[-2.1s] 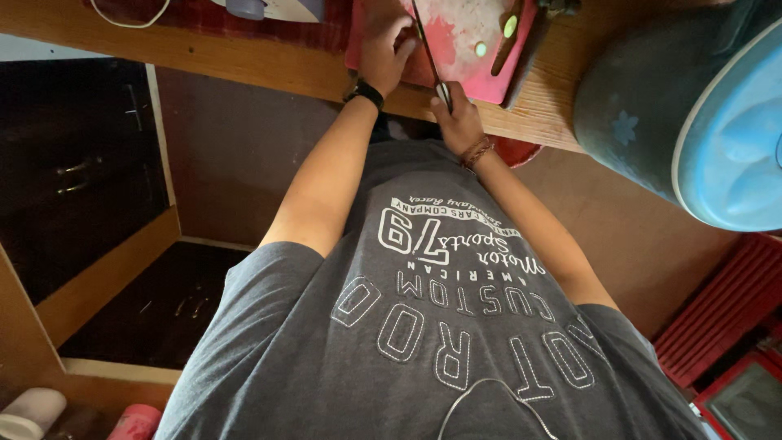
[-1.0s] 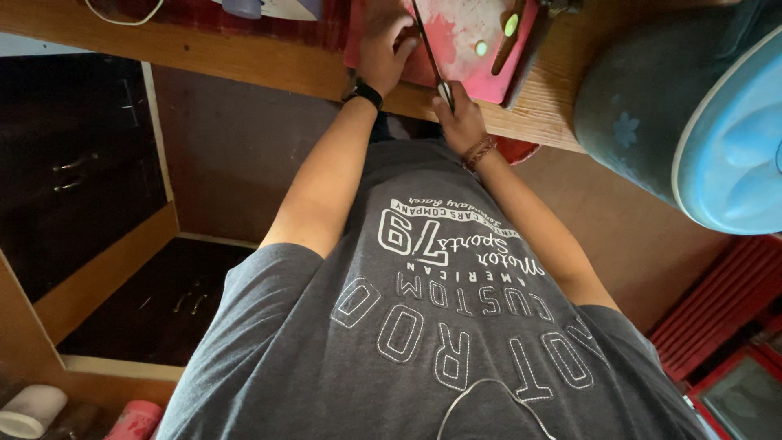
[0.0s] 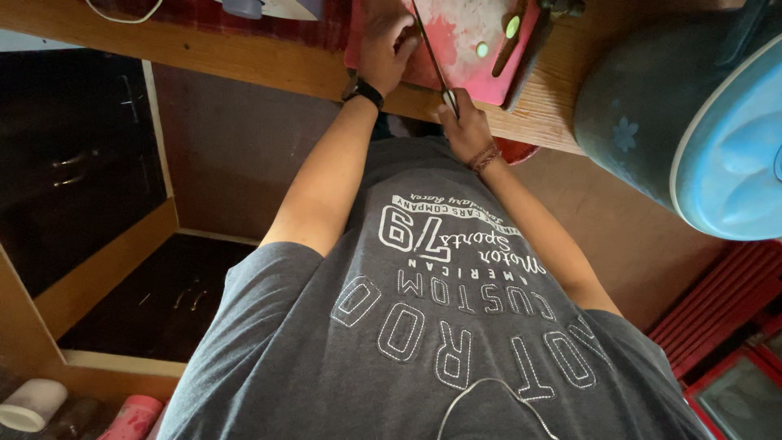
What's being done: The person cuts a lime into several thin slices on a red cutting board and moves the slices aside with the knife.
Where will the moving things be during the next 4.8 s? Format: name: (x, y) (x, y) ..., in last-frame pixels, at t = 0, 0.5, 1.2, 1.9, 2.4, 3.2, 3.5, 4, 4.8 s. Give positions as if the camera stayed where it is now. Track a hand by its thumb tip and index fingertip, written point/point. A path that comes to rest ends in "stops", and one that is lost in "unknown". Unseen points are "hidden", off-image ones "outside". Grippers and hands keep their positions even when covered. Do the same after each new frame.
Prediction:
right hand: (443, 107)/(450, 95) (444, 109)/(451, 98) (444, 111)/(451, 102) (444, 114)/(451, 103) (444, 111)/(450, 104) (442, 112)/(451, 103) (444, 114)/(451, 103) (445, 119)/(452, 115) (442, 106)/(449, 101)

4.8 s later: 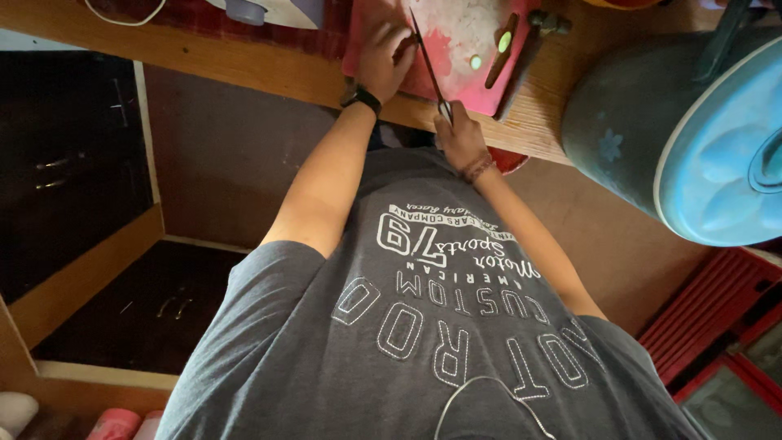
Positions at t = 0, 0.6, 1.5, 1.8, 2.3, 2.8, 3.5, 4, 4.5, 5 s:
kitchen knife: (429, 67) (431, 82) (439, 90) (457, 80) (464, 92) (477, 99) (471, 92) (470, 89) (454, 88) (446, 63)
small cut lime chunk: (412, 39) (412, 44) (411, 38) (402, 37) (396, 33) (393, 35) (385, 40) (406, 32) outside outside
small pale lime piece: hidden hidden (428, 48) (449, 29) stops
left hand: (411, 48)/(408, 32) (410, 47)/(408, 34) (406, 47)/(408, 27) (404, 40)/(402, 21) (401, 33)/(402, 17) (395, 42)/(390, 22) (381, 46)/(379, 25) (409, 40)/(404, 26) outside outside
right hand: (439, 119)/(446, 114) (440, 127)/(446, 122) (445, 133)/(455, 123) (457, 125)/(468, 115) (459, 139)/(470, 127) (467, 144)/(478, 131) (466, 139)/(474, 129) (467, 136)/(474, 127) (463, 138)/(470, 118) (461, 115)/(470, 84)

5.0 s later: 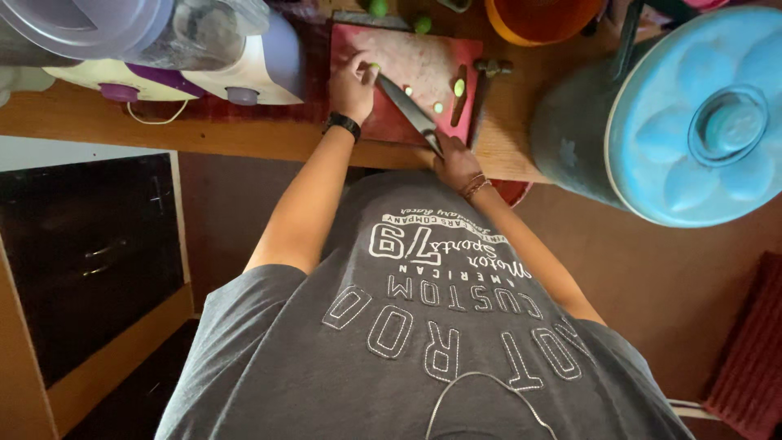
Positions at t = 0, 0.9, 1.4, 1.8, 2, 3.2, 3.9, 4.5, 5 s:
kitchen knife: (413, 115) (440, 113) (440, 113) (440, 113) (440, 113) (440, 113) (440, 113) (440, 113) (460, 118)
small cut lime chunk: (374, 68) (406, 41) (425, 24) (460, 4) outside hidden hidden hidden hidden
green lime: (379, 7) (379, 7) (379, 7) hidden hidden hidden hidden hidden outside
left hand: (374, 66)/(368, 52) (383, 66)/(381, 58) (423, 22)/(416, 13) outside outside (454, 34)/(464, 3) (455, 17)/outside (386, 54)/(387, 30) (409, 8)/outside
right hand: (437, 156)/(440, 129) (474, 13)/(477, 2) (477, 0)/outside outside outside (482, 6)/outside (467, 4)/outside (461, 80)/(465, 77) (476, 171)/(479, 141)

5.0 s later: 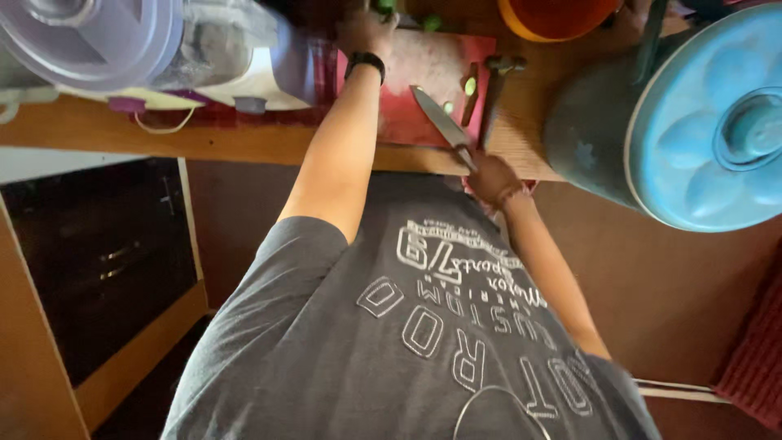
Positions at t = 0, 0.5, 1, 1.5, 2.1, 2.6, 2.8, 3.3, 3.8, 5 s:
kitchen knife: (447, 127) (444, 143) (454, 134) (470, 113) (419, 124) (415, 125) (417, 128) (419, 123) (431, 128) (419, 124)
green lime: (386, 6) (386, 32) (365, 90) (394, 104) (399, 116) stops
left hand: (392, 18)/(369, 4) (376, 31)/(378, 13) (344, 93)/(361, 63) (397, 116)/(391, 92) (400, 126)/(393, 110) stops
right hand: (465, 180)/(467, 149) (463, 187)/(465, 173) (469, 160)/(473, 158) (469, 158)/(476, 146) (424, 162)/(434, 154) (423, 161)/(432, 150) (424, 162)/(433, 152) (427, 156)/(426, 145) (438, 165)/(447, 155) (425, 151)/(432, 136)

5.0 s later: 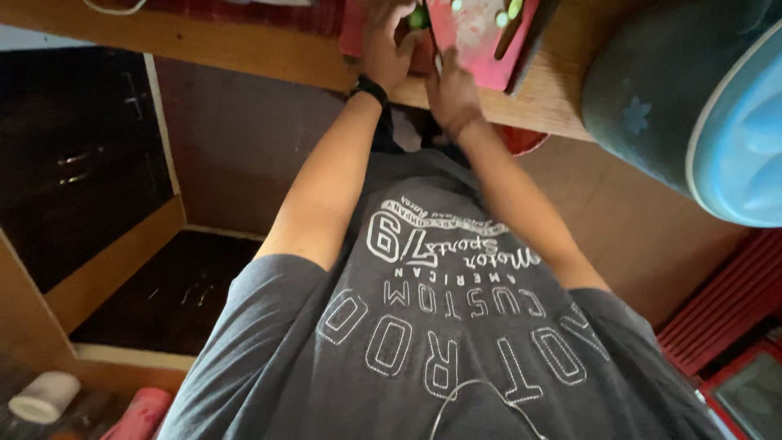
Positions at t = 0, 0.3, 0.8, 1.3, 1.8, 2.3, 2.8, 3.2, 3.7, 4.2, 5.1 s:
kitchen knife: (433, 34) (439, 53) (434, 40) (435, 44) (433, 34) (434, 34) (437, 52) (442, 43) (430, 46) stops
thin round lime slice: hidden (436, 13) outside stops
thin round lime slice: hidden hidden hidden hidden hidden hidden (437, 15) (453, 7) stops
right hand: (436, 69)/(448, 51) (445, 103)/(456, 86) (438, 89)/(452, 70) (436, 89)/(449, 75) (432, 73)/(449, 55) (439, 72)/(445, 55) (448, 105)/(458, 91) (443, 91)/(457, 75) (434, 92)/(447, 76) stops

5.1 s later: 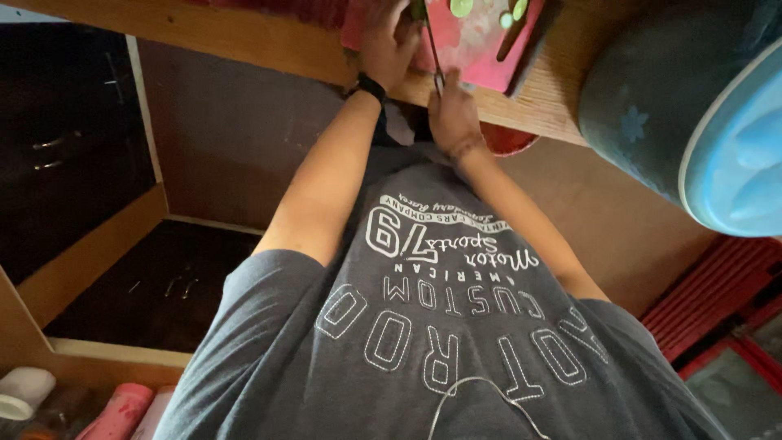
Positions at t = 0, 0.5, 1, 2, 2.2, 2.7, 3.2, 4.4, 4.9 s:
kitchen knife: (433, 46) (435, 42) (432, 50) (445, 37) (454, 35) (445, 30) (425, 25) (429, 45) (430, 39)
thin round lime slice: hidden hidden (427, 5) outside stops
left hand: (419, 27)/outside (418, 20)/outside (418, 21)/outside (417, 26)/outside (422, 18)/(410, 4) (414, 18)/outside (414, 18)/outside stops
right hand: (435, 92)/(453, 71) (437, 90)/(446, 74) (439, 102)/(451, 79) (448, 92)/(462, 79) (453, 91)/(466, 79) (447, 90)/(461, 77) (433, 78)/(445, 65) (442, 101)/(453, 85) (444, 98)/(455, 83)

